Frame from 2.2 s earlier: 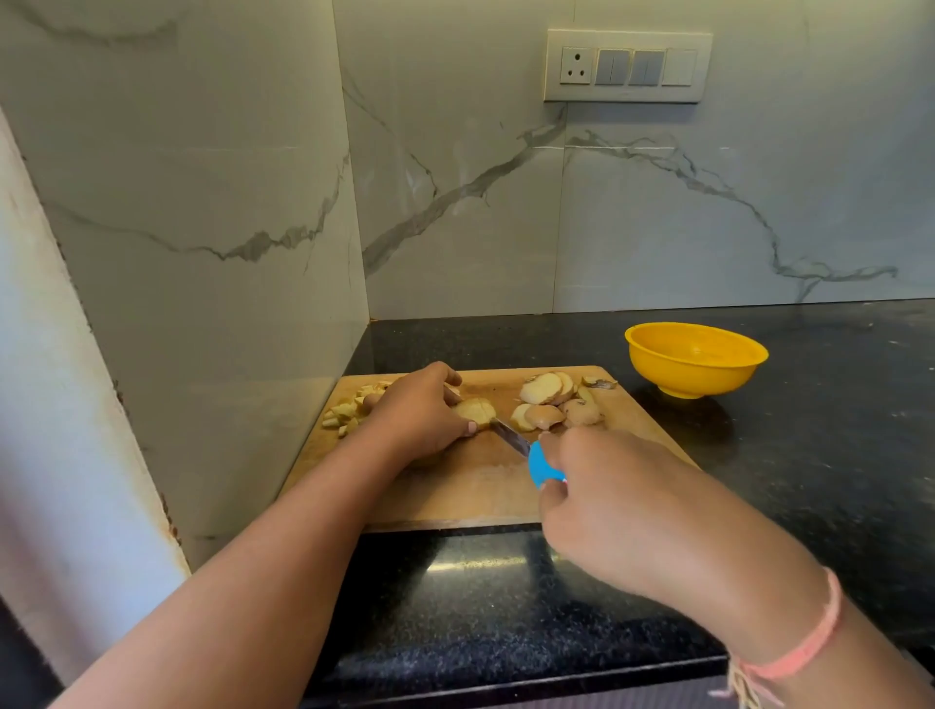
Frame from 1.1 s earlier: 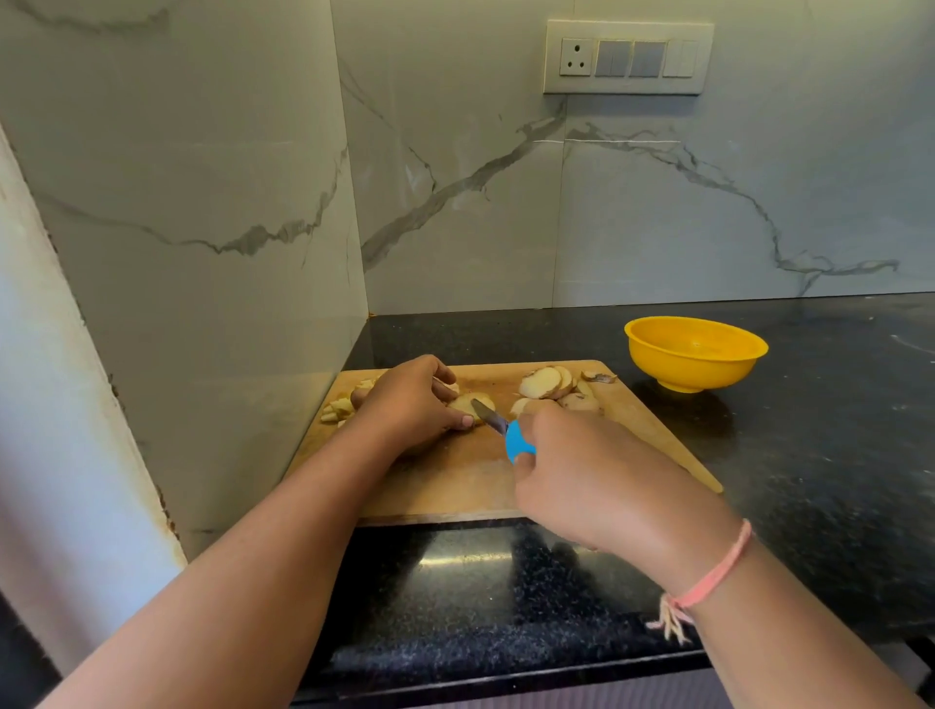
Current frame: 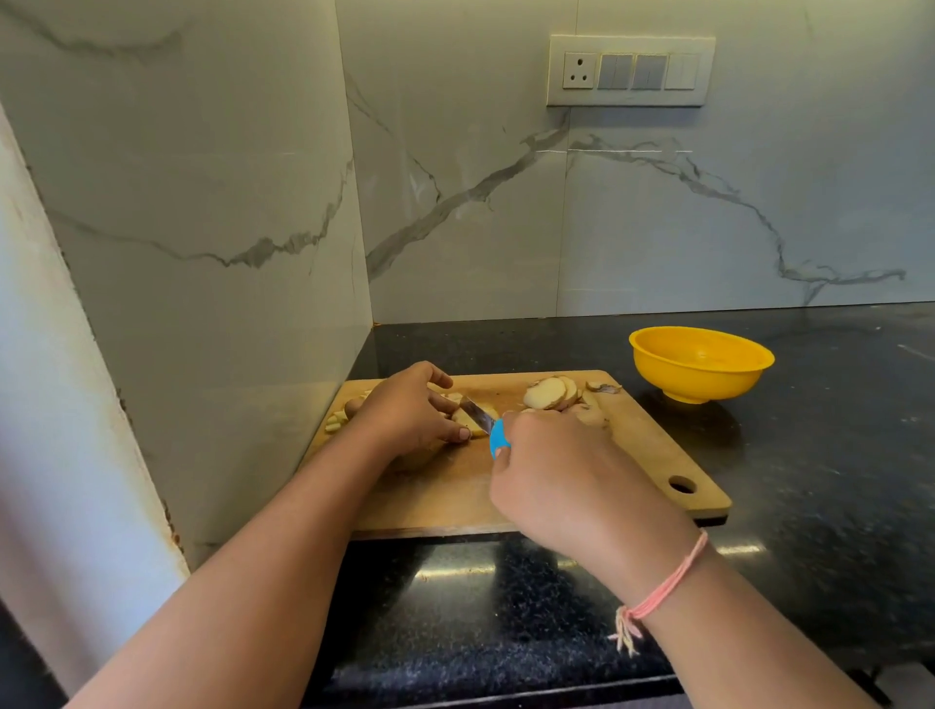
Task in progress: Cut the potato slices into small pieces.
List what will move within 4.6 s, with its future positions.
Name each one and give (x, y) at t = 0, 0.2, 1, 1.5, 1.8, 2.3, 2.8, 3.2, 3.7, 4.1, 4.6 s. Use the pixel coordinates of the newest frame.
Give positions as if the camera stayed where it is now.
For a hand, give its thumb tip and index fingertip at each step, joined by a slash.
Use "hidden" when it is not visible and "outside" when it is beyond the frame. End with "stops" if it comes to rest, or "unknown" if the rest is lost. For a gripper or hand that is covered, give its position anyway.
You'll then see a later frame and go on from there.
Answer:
knife with blue handle: (500, 436) (488, 433) (553, 475) (524, 356) (517, 331) (528, 343) stops
left hand: (470, 434)/(452, 387) (469, 432)/(454, 389) (466, 431)/(453, 390) (460, 426)/(466, 396) (472, 416)/(459, 401) (475, 419)/(458, 412) (443, 391)/(450, 398) (442, 399)/(456, 391) (477, 410)/(497, 379) (481, 406)/(485, 393) (511, 409)/(510, 389)
right hand: (497, 440)/(492, 419) (485, 447)/(483, 428) (551, 488)/(537, 452) (531, 356)/(517, 342) (519, 331)/(514, 334) (530, 342)/(528, 354) stops

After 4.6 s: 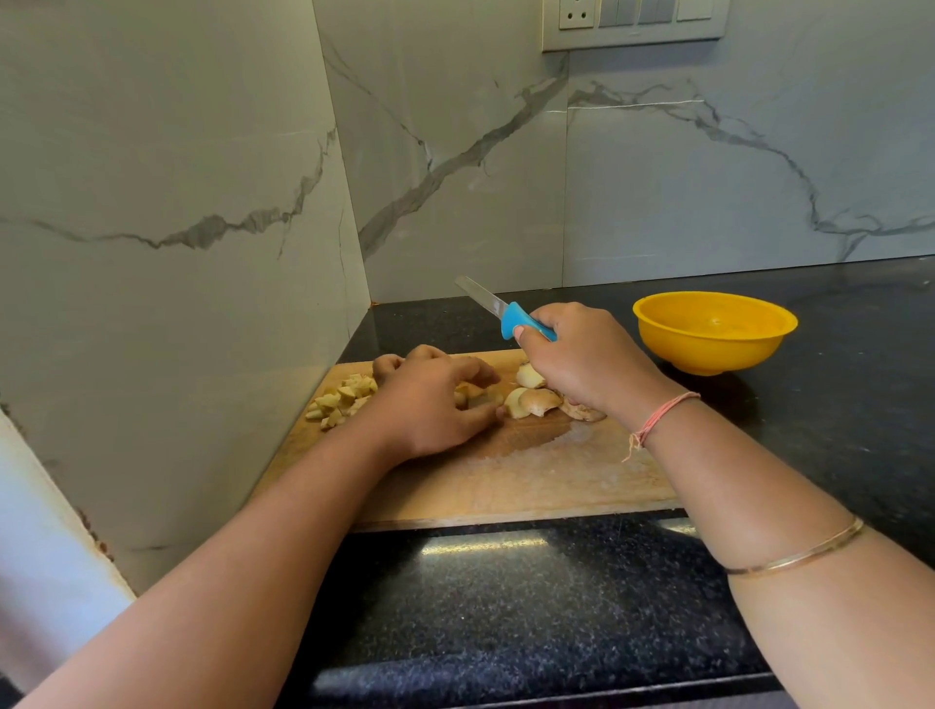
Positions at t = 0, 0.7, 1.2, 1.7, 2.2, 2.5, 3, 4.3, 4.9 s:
round potato slice: (481, 399) (477, 396) (430, 384) hidden hidden hidden hidden hidden hidden
left hand: (497, 389)/(499, 367) (502, 388)/(505, 381) (454, 375)/(451, 380) (474, 380)/(477, 375) (432, 386)/(445, 377) (461, 380)/(463, 365) (458, 371)/(461, 347) (545, 398)/(531, 372) (508, 379)/(496, 371)

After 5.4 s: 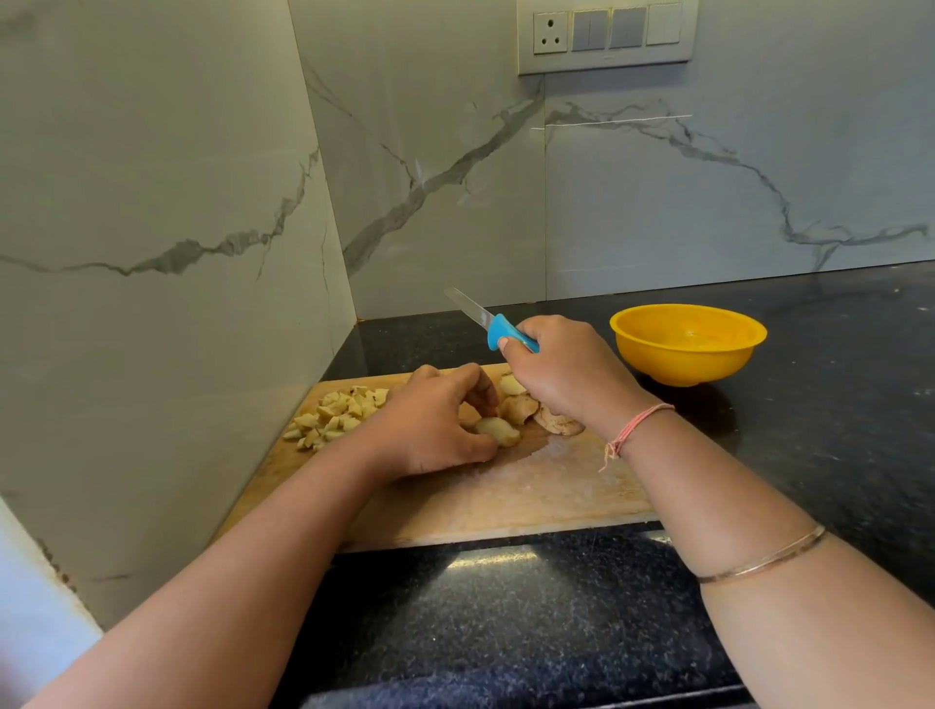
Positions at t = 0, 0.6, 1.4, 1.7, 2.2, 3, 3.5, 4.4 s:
knife with blue handle: (503, 332) (498, 340) (508, 404) (497, 424) (504, 432) (485, 419) (507, 417) (512, 445)
small oval potato slice: (498, 431) (460, 416) (458, 407) stops
left hand: (502, 438)/(502, 402) (459, 410)/(460, 372) (463, 396)/(442, 366) (453, 396)/(433, 367) (452, 398)/(433, 372) (444, 397)/(430, 376) (433, 396)/(423, 375) (430, 396)/(420, 368)
right hand: (506, 328)/(509, 338) (499, 338)/(502, 345) (502, 395)/(501, 370) (489, 413)/(491, 383) (494, 437)/(491, 406) (489, 421)/(485, 396) (503, 412)/(501, 392) (500, 451)/(501, 425)

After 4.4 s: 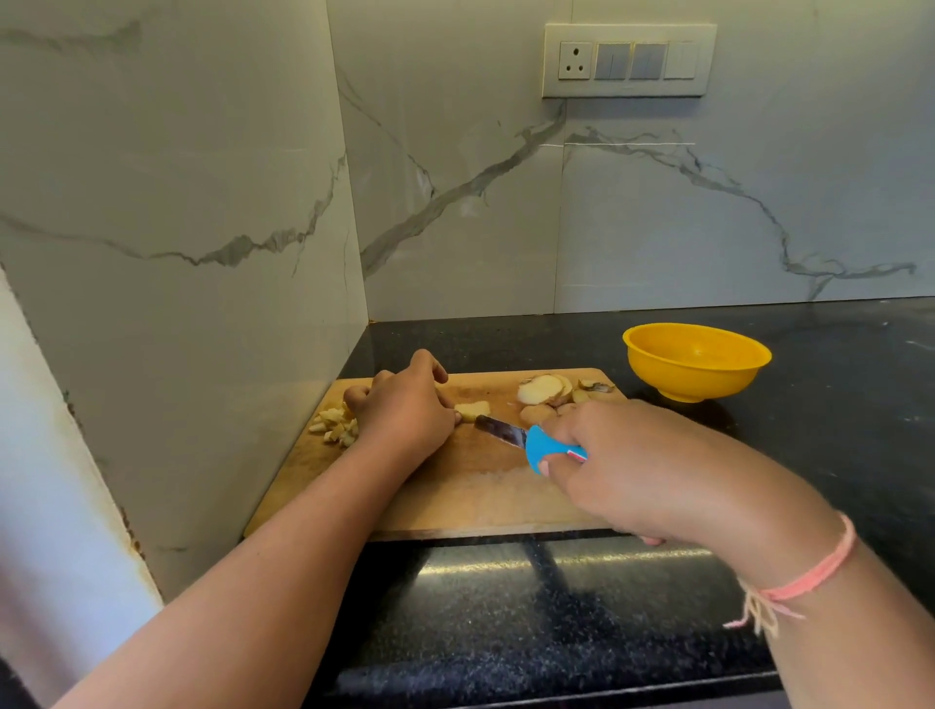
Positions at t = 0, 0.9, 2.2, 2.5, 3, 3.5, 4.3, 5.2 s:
knife with blue handle: (541, 446) (469, 354) (503, 412) (502, 415) (537, 444) (497, 421) (517, 442) (520, 320)
left hand: (450, 398)/(442, 370) (469, 399)/(450, 377) (468, 403)/(448, 377) (466, 403)/(448, 380) (464, 403)/(446, 380) (458, 404)/(440, 374) (456, 402)/(440, 373) (452, 393)/(457, 386)
right hand: (531, 450)/(528, 427) (462, 356)/(472, 367) (506, 413)/(498, 397) (504, 419)/(496, 413) (534, 443)/(523, 425) (495, 426)/(493, 416) (511, 454)/(505, 438) (520, 321)/(518, 323)

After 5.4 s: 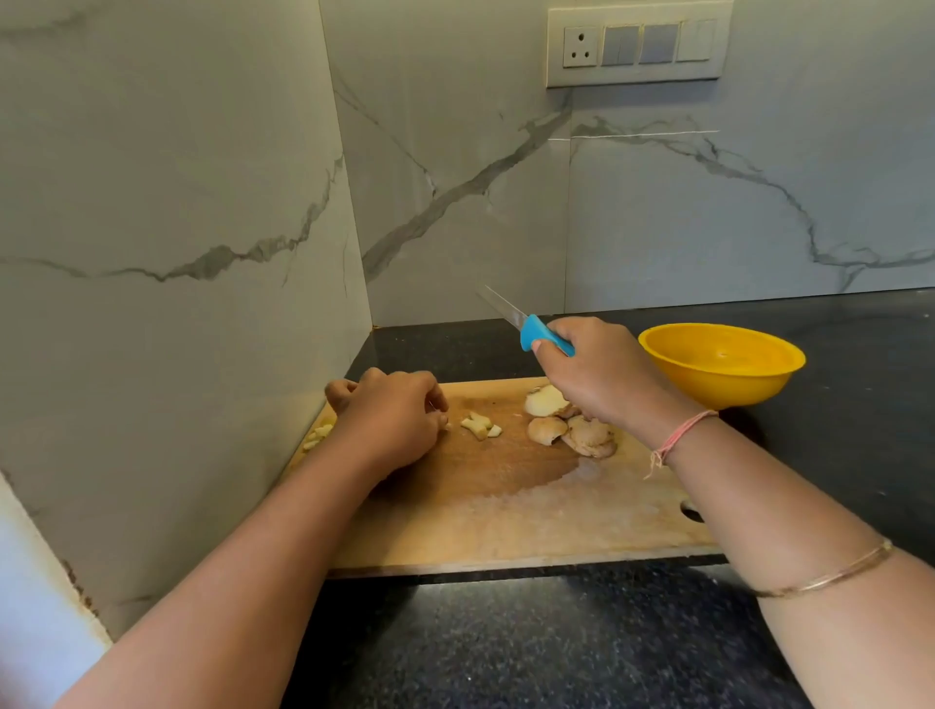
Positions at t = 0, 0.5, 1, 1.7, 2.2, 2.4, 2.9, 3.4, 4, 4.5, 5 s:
knife with blue handle: (535, 333) (541, 336) (542, 339) (559, 322) (567, 318) (568, 318) (558, 316) (549, 338) (529, 349) stops
small oval potato slice: (479, 425) (479, 425) (476, 422) (451, 395) hidden hidden hidden hidden hidden hidden hidden
potato slice with dark blemish: (546, 401) (546, 401) (546, 401) (546, 401) (557, 395) (549, 400) (532, 363) (507, 344) (461, 330) stops
left hand: (449, 398)/(449, 396) (407, 381)/(435, 394) (502, 422)/(506, 417) (472, 387)/(479, 381) (566, 399)/(551, 354) (554, 407)/(544, 354) (538, 367)/(536, 355) (500, 337)/(493, 327) (465, 333)/(455, 320) (463, 333)/(452, 323) (471, 334)/(461, 329)
right hand: (535, 335)/(536, 338) (542, 333)/(541, 335) (543, 337)/(543, 343) (561, 322)/(561, 326) (571, 312)/(573, 314) (572, 313)/(575, 309) (561, 313)/(558, 322) (550, 333)/(541, 336) (532, 343)/(517, 366) (531, 345)/(506, 363) (533, 347)/(506, 369)

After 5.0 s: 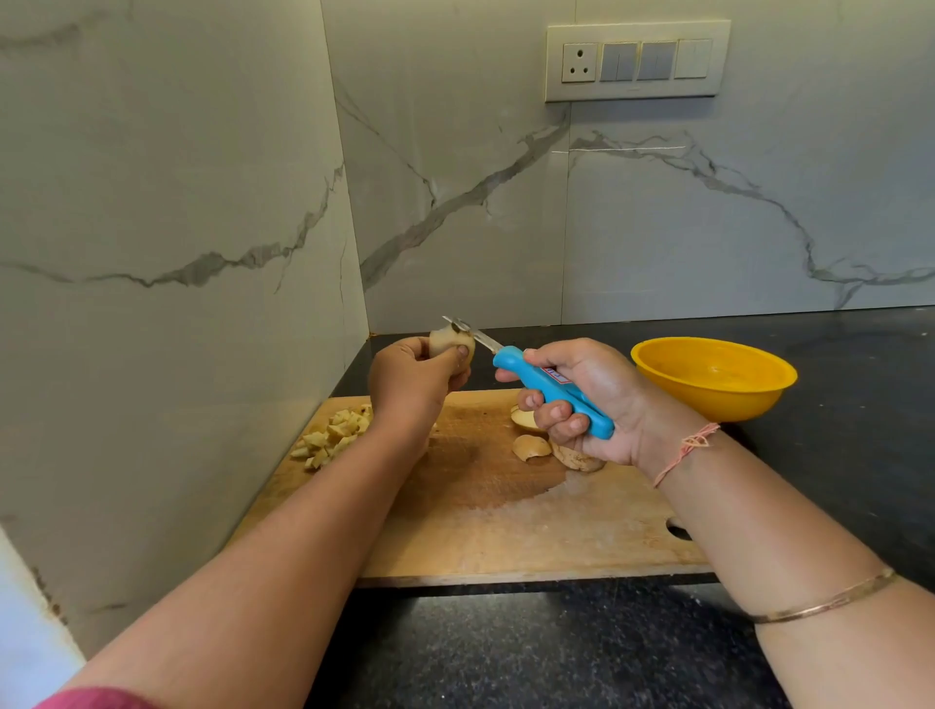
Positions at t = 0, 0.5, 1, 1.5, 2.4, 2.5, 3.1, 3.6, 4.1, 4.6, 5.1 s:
knife with blue handle: (519, 365) (519, 367) (511, 369) (511, 367) (549, 326) (550, 327) (599, 317) (592, 353) (589, 344) (558, 354) (519, 430)
potato slice with dark blemish: (451, 345) (456, 349) (436, 345) (463, 355) (510, 368) (512, 368) (487, 368) (498, 413) (497, 427) (480, 424) (472, 427)
left hand: (462, 344)/(453, 339) (467, 346)/(453, 334) (445, 341)/(441, 340) (472, 352)/(469, 344) (512, 366)/(498, 340) (512, 365)/(504, 342) (483, 355)/(481, 332) (492, 395)/(499, 377) (484, 420)/(503, 377) (479, 443)/(493, 373) (461, 425)/(462, 366)
right hand: (521, 358)/(495, 380) (522, 361)/(495, 383) (516, 362)/(487, 388) (516, 361)/(487, 383) (518, 353)/(538, 330) (520, 353)/(540, 329) (579, 339)/(601, 306) (591, 383)/(600, 344) (579, 370)/(598, 331) (542, 371)/(559, 344) (515, 430)/(508, 399)

